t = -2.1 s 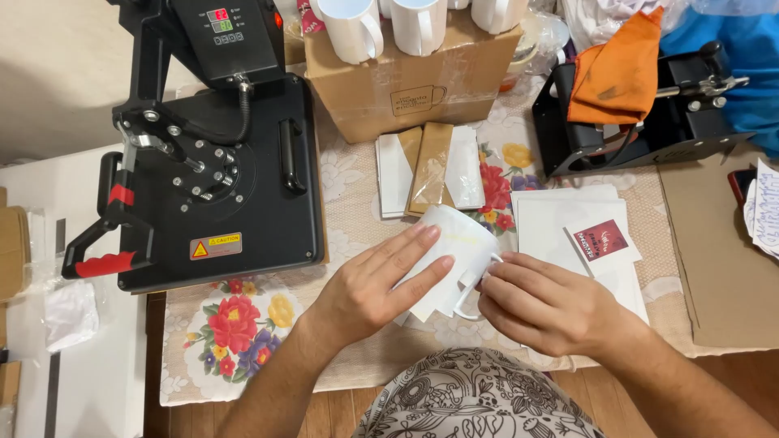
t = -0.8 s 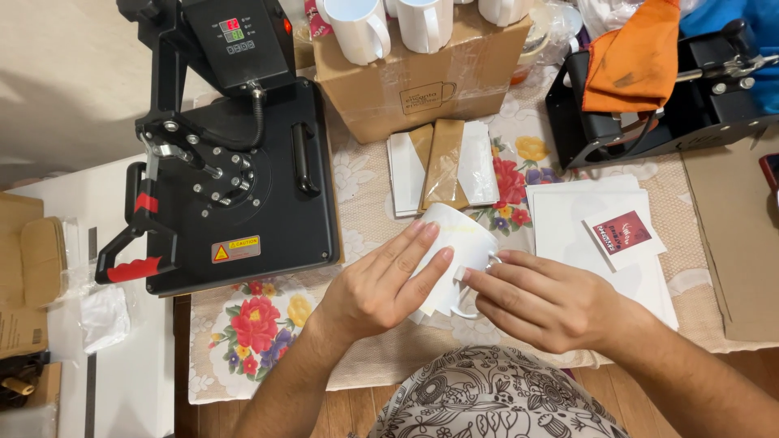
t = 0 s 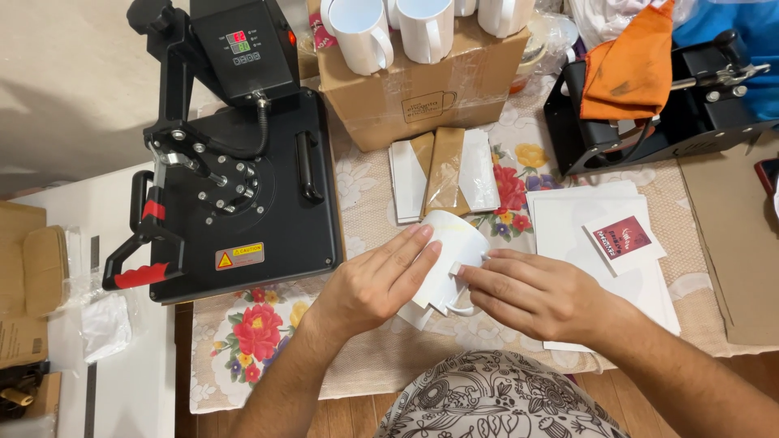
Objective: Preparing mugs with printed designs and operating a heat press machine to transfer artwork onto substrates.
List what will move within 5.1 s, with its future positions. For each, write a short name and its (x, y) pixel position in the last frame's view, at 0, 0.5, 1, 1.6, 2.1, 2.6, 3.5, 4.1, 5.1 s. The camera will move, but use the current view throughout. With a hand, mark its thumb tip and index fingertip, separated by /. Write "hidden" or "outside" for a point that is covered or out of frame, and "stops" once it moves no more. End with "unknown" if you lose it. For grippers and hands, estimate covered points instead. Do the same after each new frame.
white ceramic mug: (450, 259) (447, 264) (442, 238) (440, 245) (440, 266) (439, 286) (435, 299) (434, 300) (456, 270)
printed transfer paper strip: (443, 251) (443, 254) (403, 280) (430, 289) (423, 272) (413, 287) (415, 301) (412, 299) (440, 246)
left hand: (416, 264)/(442, 244) (423, 268)/(449, 244) (395, 311)/(422, 205) (428, 304)/(431, 216) (401, 249)/(435, 213) (405, 264)/(464, 249) (416, 270)/(449, 253) (404, 262)/(451, 261) (470, 306)/(418, 267)
right hand: (468, 292)/(473, 292) (476, 292)/(474, 291) (473, 255)/(491, 242) (464, 246)/(485, 236) (455, 243)/(454, 264) (480, 243)/(458, 230) (448, 284)/(442, 286) (470, 304)/(455, 277) (490, 288)/(488, 280)

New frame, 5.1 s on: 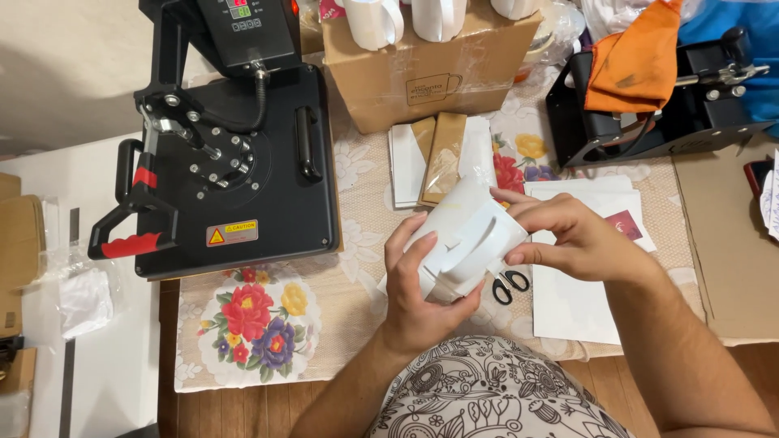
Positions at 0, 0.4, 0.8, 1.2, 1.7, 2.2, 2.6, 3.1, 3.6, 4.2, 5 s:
white ceramic mug: (470, 243) (474, 243) (479, 241) (480, 245) (483, 249) (485, 248) (481, 243) (477, 233) (485, 246) (478, 235) (490, 244)
printed transfer paper strip: (454, 219) (459, 219) (462, 216) (465, 223) (469, 225) (471, 225) (465, 216) (463, 212) (472, 222) (466, 213) (483, 233)
left hand: (480, 282)/(433, 238) (481, 286)/(442, 242) (489, 283)/(437, 227) (487, 290)/(445, 239) (491, 294)/(453, 249) (491, 293)/(454, 250) (485, 286)/(443, 225) (481, 280)/(439, 214) (489, 294)/(445, 235) (481, 276)/(449, 219) (484, 292)/(472, 262)
right hand: (504, 262)/(501, 255) (506, 266)/(510, 258) (506, 264)/(504, 253) (504, 273)/(511, 268) (513, 275)/(526, 273) (510, 277)/(525, 274) (501, 264)/(508, 258) (497, 250)/(498, 245) (509, 277)/(509, 272) (496, 266)/(496, 243) (544, 223)/(528, 214)

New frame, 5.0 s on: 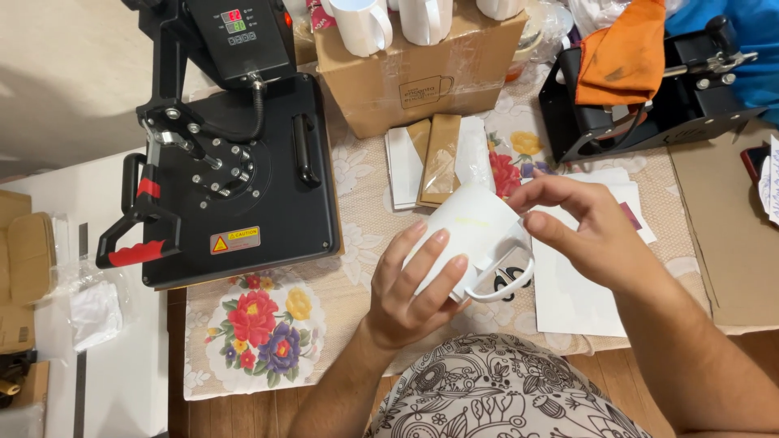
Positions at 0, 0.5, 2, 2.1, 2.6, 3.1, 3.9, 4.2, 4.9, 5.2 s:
white ceramic mug: (472, 241) (469, 235) (525, 106) (523, 107) (523, 95) stops
printed transfer paper strip: (466, 231) (464, 227) (516, 119) (514, 119) (513, 107) stops
square paper with round logo: (380, 283) (380, 283) (380, 283) (380, 283) (380, 283) (425, 274) (545, 267) (654, 202) outside outside
paper with dark red printed design: (631, 218) (631, 218) (631, 218) (631, 218) (631, 218) (631, 218) (621, 228) (616, 223) outside outside
left hand: (472, 289)/(458, 260) (468, 272)/(464, 253) (429, 254)/(431, 251) (422, 250)/(424, 248) (412, 267)/(412, 260) (410, 295)/(385, 270) (486, 277)/(483, 262) (550, 244)/(553, 230) (690, 256)/(713, 234) (607, 268)/(612, 247)
right hand: (526, 219)/(514, 211) (485, 267)/(477, 238) (539, 114)/(534, 115) (538, 116)/(530, 117) (534, 106)/(530, 112) (508, 277)/(500, 260) (616, 246)/(654, 224) (632, 234)/(637, 231) outside outside

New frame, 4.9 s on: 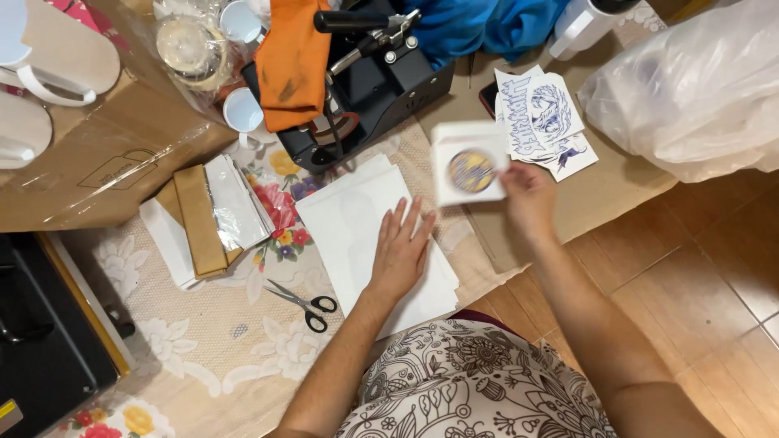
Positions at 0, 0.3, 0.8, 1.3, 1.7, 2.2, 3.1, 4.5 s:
square paper with round logo: (471, 165) (540, 121) (520, 142) hidden hidden hidden hidden hidden
paper with dark red printed design: (466, 156) (543, 105) (520, 123) hidden hidden hidden hidden hidden
left hand: (426, 241)/(435, 215) (373, 274)/(370, 252) (320, 337)/(316, 324) (206, 431)/(207, 422) outside outside outside outside
right hand: (491, 174)/(499, 163) (557, 120)/(585, 111) (372, 236)/(366, 224) (191, 371)/(177, 364) outside outside outside outside

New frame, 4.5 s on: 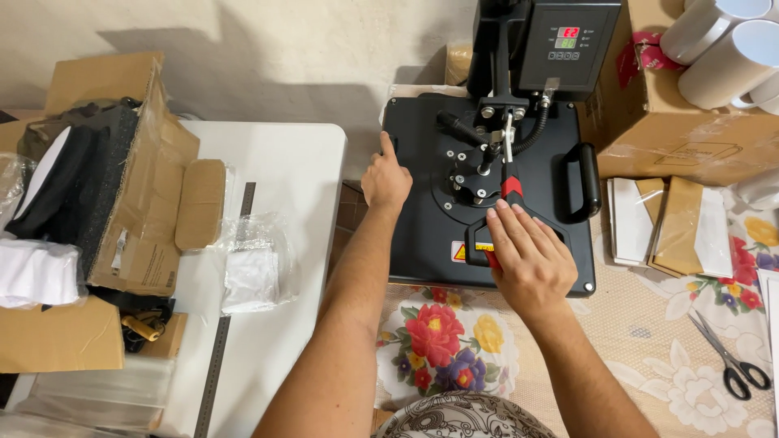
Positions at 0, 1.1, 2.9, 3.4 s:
right hand: (495, 236)/(486, 210) (493, 236)/(488, 214) (274, 308)/(284, 297) (458, 291)/(495, 236)

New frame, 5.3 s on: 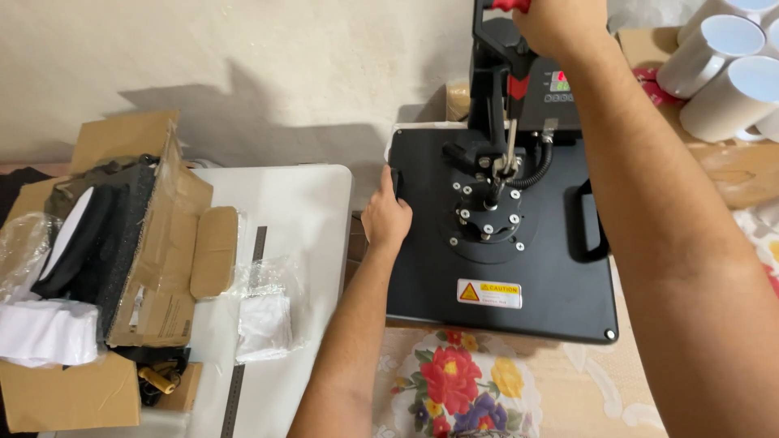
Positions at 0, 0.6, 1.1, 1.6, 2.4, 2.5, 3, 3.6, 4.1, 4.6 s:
black swing-away heat press with red-grip lever: (497, 221) (488, 222) (487, 226) (424, 198) (370, 143) (372, 141) (368, 163) stops
brown Teflon sheet: hidden hidden hidden (467, 266) (467, 266) (467, 266) (467, 266) (477, 256) (511, 325) outside
left hand: (395, 202)/(385, 167) (392, 197)/(384, 164) (384, 222)/(374, 204) (350, 373)/(355, 369) (321, 412)/(324, 404) (324, 403)/(327, 397) (355, 281)/(346, 278) (376, 236)/(374, 237) (370, 323)/(367, 320) outside/(383, 433)
right hand: (508, 10)/(533, 4) (590, 255)/(580, 207) (577, 258)/(585, 235) (452, 267)/(474, 256) (329, 191)/(351, 198) (325, 188)/(349, 194) (486, 250)/(489, 229) (575, 232)/(580, 236) (643, 293)/(642, 299) (709, 392)/(709, 395)

